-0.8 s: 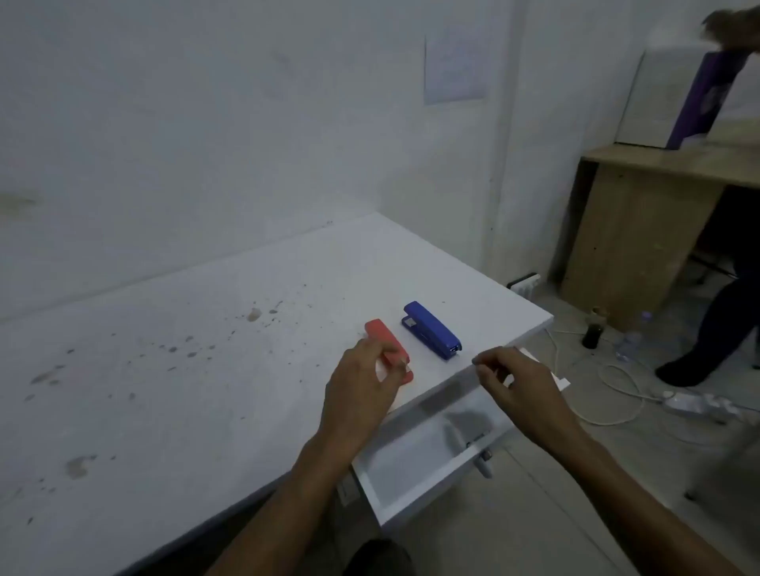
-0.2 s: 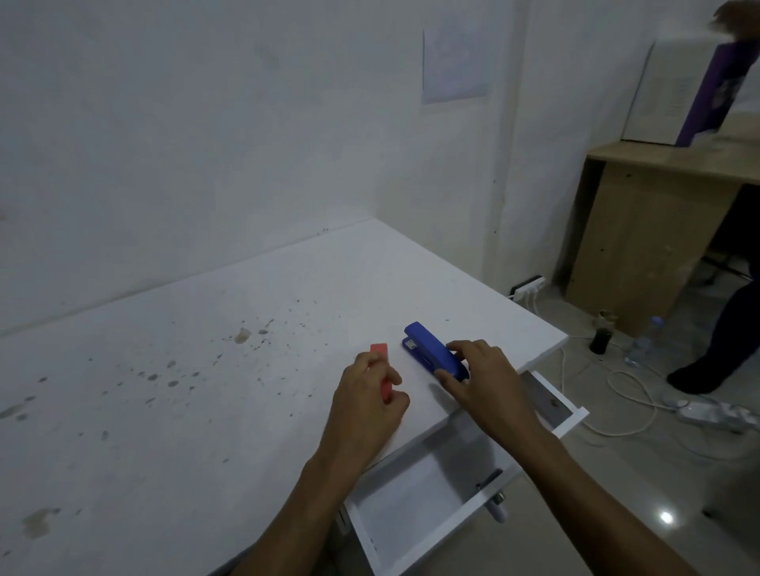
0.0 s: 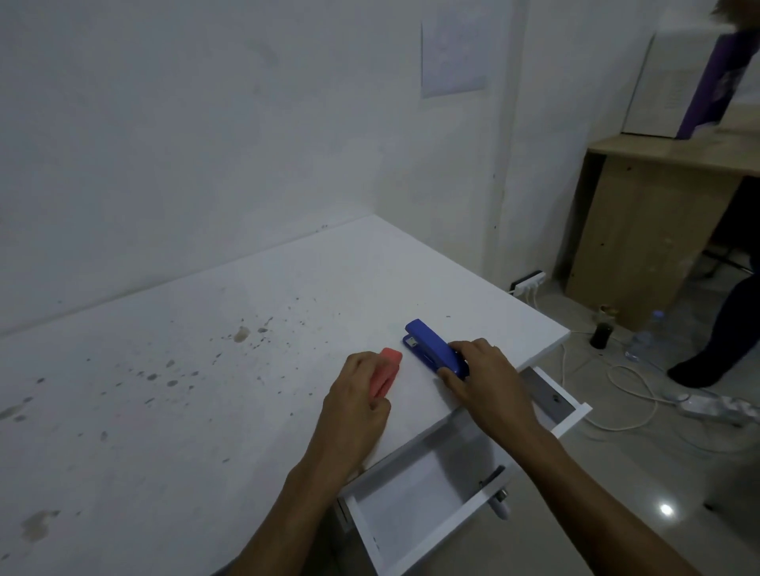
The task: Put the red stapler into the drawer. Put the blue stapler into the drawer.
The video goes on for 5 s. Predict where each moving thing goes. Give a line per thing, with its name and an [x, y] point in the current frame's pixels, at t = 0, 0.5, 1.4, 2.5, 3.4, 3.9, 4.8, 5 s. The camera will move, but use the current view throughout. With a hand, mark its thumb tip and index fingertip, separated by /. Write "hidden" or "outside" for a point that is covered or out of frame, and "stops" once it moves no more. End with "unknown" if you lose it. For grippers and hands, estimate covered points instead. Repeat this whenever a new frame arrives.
red stapler: [382, 374] [378, 378] [391, 425] [443, 490] [460, 499] stops
blue stapler: [436, 350] [442, 369] [527, 457] [554, 497] [521, 437] [494, 426] [525, 440] [525, 440]
left hand: [390, 390]/[377, 355] [382, 384]/[372, 357] [397, 425]/[388, 391] [438, 496]/[442, 466] [443, 452]/[436, 393] [444, 448]/[434, 392] [431, 430]/[418, 388] [428, 429]/[417, 388]
right hand: [438, 365]/[447, 342] [447, 384]/[456, 359] [533, 459]/[526, 455] [557, 492]/[550, 477] [512, 436]/[519, 422] [493, 428]/[504, 436] [510, 509]/[510, 503] [504, 509]/[495, 509]

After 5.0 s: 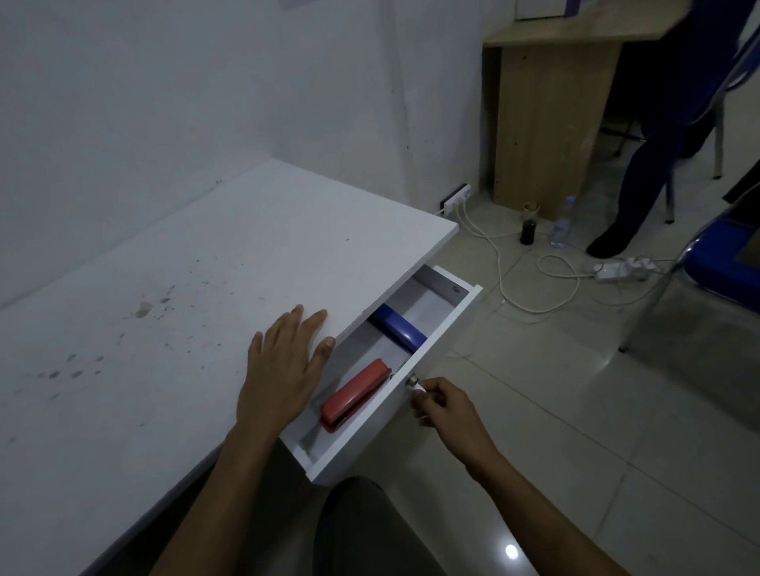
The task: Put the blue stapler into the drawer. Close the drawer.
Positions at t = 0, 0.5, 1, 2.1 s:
white desk drawer: [384, 366] [363, 353] [345, 341] hidden
right hand: [418, 391]/[412, 394] [399, 366]/[394, 369] [367, 351]/[349, 338] [395, 389]/[379, 393]

